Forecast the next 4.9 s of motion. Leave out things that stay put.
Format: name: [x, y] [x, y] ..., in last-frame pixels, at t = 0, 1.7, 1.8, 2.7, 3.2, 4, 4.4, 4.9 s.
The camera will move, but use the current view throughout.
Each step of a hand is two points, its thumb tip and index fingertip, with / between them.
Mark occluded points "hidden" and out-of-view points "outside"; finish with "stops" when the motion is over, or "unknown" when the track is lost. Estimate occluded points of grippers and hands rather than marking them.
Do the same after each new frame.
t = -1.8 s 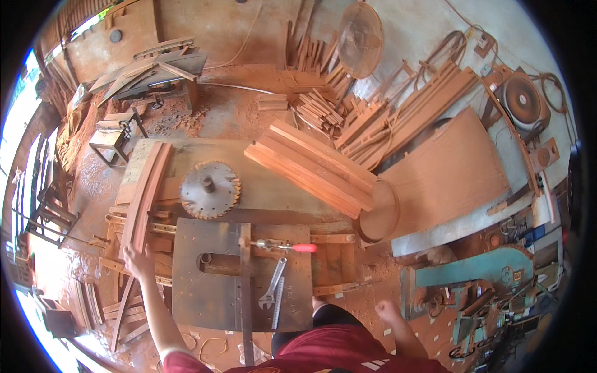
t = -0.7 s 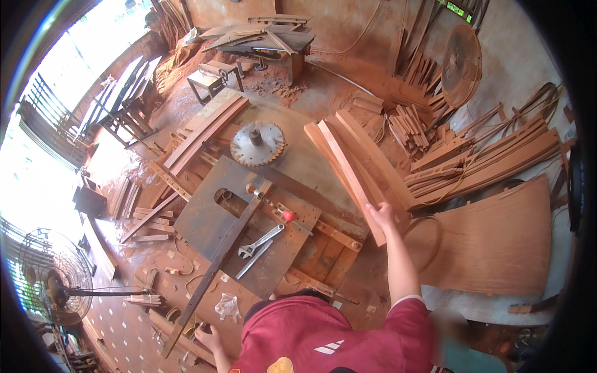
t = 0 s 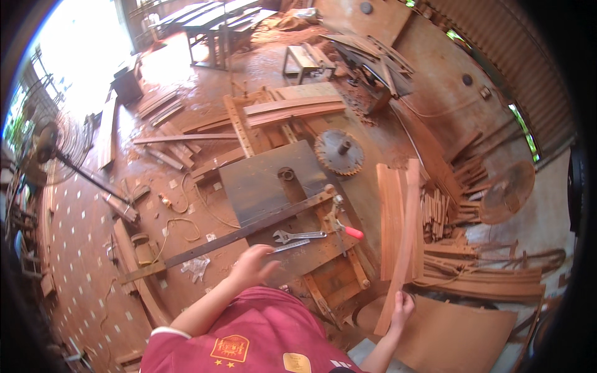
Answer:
curved wooden slat: [406, 247] [256, 192] [259, 193] [258, 214] [254, 217] [258, 214] stops
left hand: [276, 265]/[274, 251] [241, 219]/[231, 206] [243, 220]/[233, 207] [269, 228]/[253, 207] [271, 229]/[255, 206] [267, 229]/[252, 205] stops
right hand: [398, 292]/[397, 292] [364, 272]/[366, 278] [364, 274]/[366, 280] [360, 241]/[368, 237] [348, 232]/[358, 230] [348, 242]/[353, 244] stops

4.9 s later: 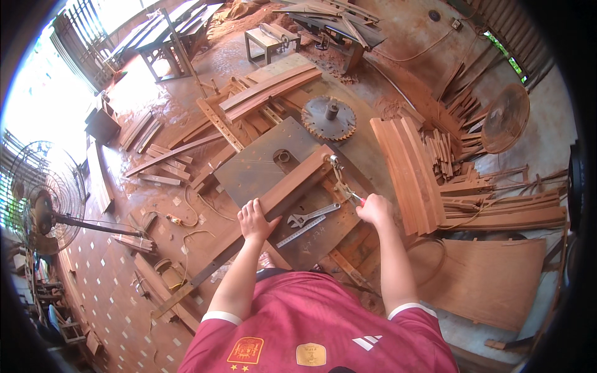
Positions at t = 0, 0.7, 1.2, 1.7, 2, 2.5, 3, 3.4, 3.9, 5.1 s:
left hand: [278, 217]/[256, 198] [278, 217]/[255, 199] [273, 211]/[254, 199] [269, 210]/[253, 200] [268, 211]/[254, 200] [269, 210]/[252, 197] [280, 219]/[256, 203] [282, 220]/[259, 203] [287, 219]/[263, 198] [291, 215]/[271, 195]
right hand: [360, 208]/[368, 209] [358, 207]/[367, 208] [353, 206]/[361, 210] [352, 205]/[357, 212] [353, 207]/[357, 213] [354, 207]/[358, 212] [357, 212]/[365, 213] [362, 206]/[372, 207] [354, 192]/[361, 189] [353, 189]/[362, 193]

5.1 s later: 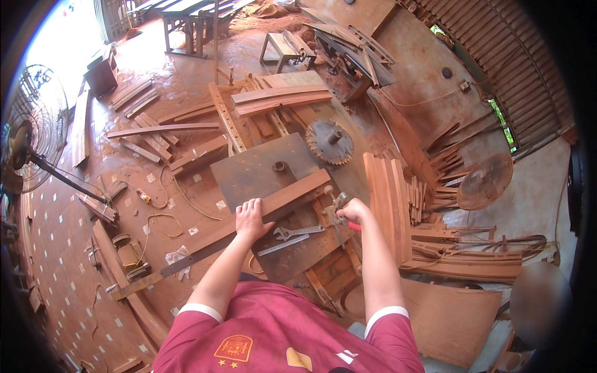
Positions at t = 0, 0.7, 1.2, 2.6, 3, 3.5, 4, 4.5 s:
curved wooden slat: [258, 209] [260, 207] [260, 208] [271, 206] [271, 206] [271, 206] [278, 198] [273, 199]
red-handled toggle clamp: [337, 213] [336, 212] [335, 210] [331, 210] [335, 209] [330, 213] [325, 212] [325, 216]
left hand: [272, 223]/[259, 199] [272, 223]/[258, 198] [272, 223]/[258, 198] [336, 181]/[329, 198] [338, 182]/[327, 195] [330, 173]/[321, 185] [283, 205]/[267, 178] [272, 225]/[256, 200]
right hand: [336, 213]/[343, 218] [335, 212]/[338, 216] [334, 210]/[342, 208] [335, 206]/[331, 207] [339, 200]/[339, 205] [340, 236]/[348, 240] [332, 236]/[336, 243] [331, 237]/[334, 245]

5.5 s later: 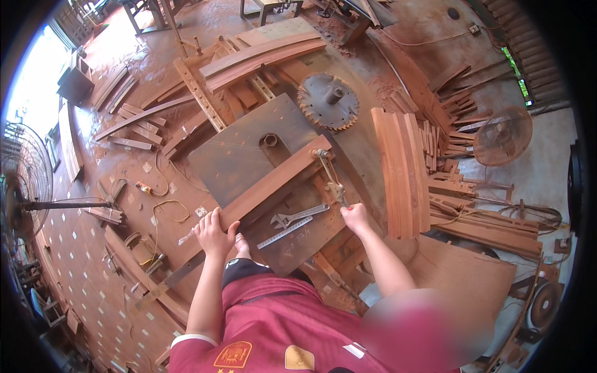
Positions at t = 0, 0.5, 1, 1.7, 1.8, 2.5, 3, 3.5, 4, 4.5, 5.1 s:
curved wooden slat: [252, 200] [244, 188] [238, 182] [228, 174] [228, 171] [220, 162] [219, 159] [221, 163] [229, 160] [242, 178] [253, 210]
red-handled toggle clamp: [334, 186] [329, 175] [330, 177] [325, 166] [325, 165] [319, 156] [319, 157] [315, 153] [309, 147] [317, 162] [331, 181]
sliding metal saw table with fence: [276, 183] [270, 173] [272, 173] [262, 164] [261, 163] [255, 155] [253, 154] [252, 154] [252, 152] [261, 166] [273, 186]
left hand: [237, 223]/[217, 209] [230, 213]/[205, 200] unknown
right hand: [341, 209]/[346, 217] [336, 199]/[342, 209] [337, 199]/[343, 209] [332, 189]/[338, 200] [331, 188]/[338, 199] [326, 180]/[334, 191] [325, 179]/[332, 189] [322, 177]/[330, 187] [316, 172]/[322, 177] [324, 184]/[329, 189] [338, 202]/[342, 207]

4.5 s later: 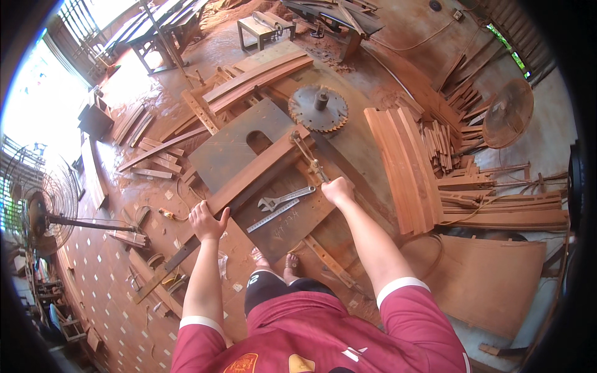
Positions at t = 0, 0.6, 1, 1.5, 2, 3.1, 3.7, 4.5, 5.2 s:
curved wooden slat: [241, 180] [247, 203] [259, 215] [260, 218] [261, 217] [247, 201] [239, 188] [232, 178] [230, 175]
red-handled toggle clamp: [314, 165] [330, 181] [340, 190] [342, 193] [342, 194] [328, 180] [319, 167] [311, 157] [309, 154]
sliding metal saw table with fence: [263, 174] [276, 192] [287, 201] [288, 203] [288, 203] [273, 188] [264, 175] [257, 167] [254, 164]
left hand: [227, 208]/[205, 201] [240, 226]/[218, 219] [250, 238]/[228, 230] [251, 240]/[230, 232] [247, 239]/[230, 233] [232, 222]/[215, 217] [223, 208]/[207, 203] [217, 198]/[200, 193] [216, 195]/[200, 191]
right hand: [324, 185]/[330, 189] [340, 201]/[346, 206] [351, 213]/[355, 216] [353, 214]/[357, 219] [353, 215]/[357, 221] [339, 201]/[343, 206] [329, 188]/[334, 194] [321, 178]/[327, 185] [319, 173]/[327, 181]

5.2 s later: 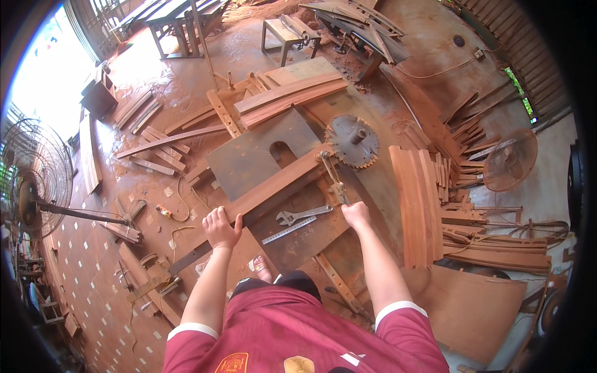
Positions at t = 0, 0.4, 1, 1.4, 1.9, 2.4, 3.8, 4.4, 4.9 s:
curved wooden slat: [256, 195] [248, 196] [249, 202] [249, 206] [252, 211] [263, 214] stops
red-handled toggle clamp: [337, 186] [341, 181] [344, 189] [347, 197] [350, 203] [355, 214] [353, 217] stops
sliding metal saw table with fence: [283, 187] [286, 190] [292, 196] [294, 203] [297, 208] [303, 221] [299, 216] stops
steel ruler: [289, 229] [289, 229] [289, 229] [289, 229] [289, 229] [289, 229] [301, 266] [304, 218] [319, 188]
left hand: [240, 215]/[222, 207] [244, 212]/[225, 206] [249, 222]/[230, 215] [253, 229]/[233, 223] [257, 237]/[239, 231] [262, 248]/[245, 241] [280, 283]/[273, 282] [286, 249]/[281, 245] [299, 207]/[294, 202]
right hand: [344, 206]/[350, 214] [347, 203]/[352, 207] [351, 211]/[355, 215] [353, 218]/[356, 220] [358, 224]/[360, 226] [361, 234]/[363, 238] [360, 237]/[362, 241] stops

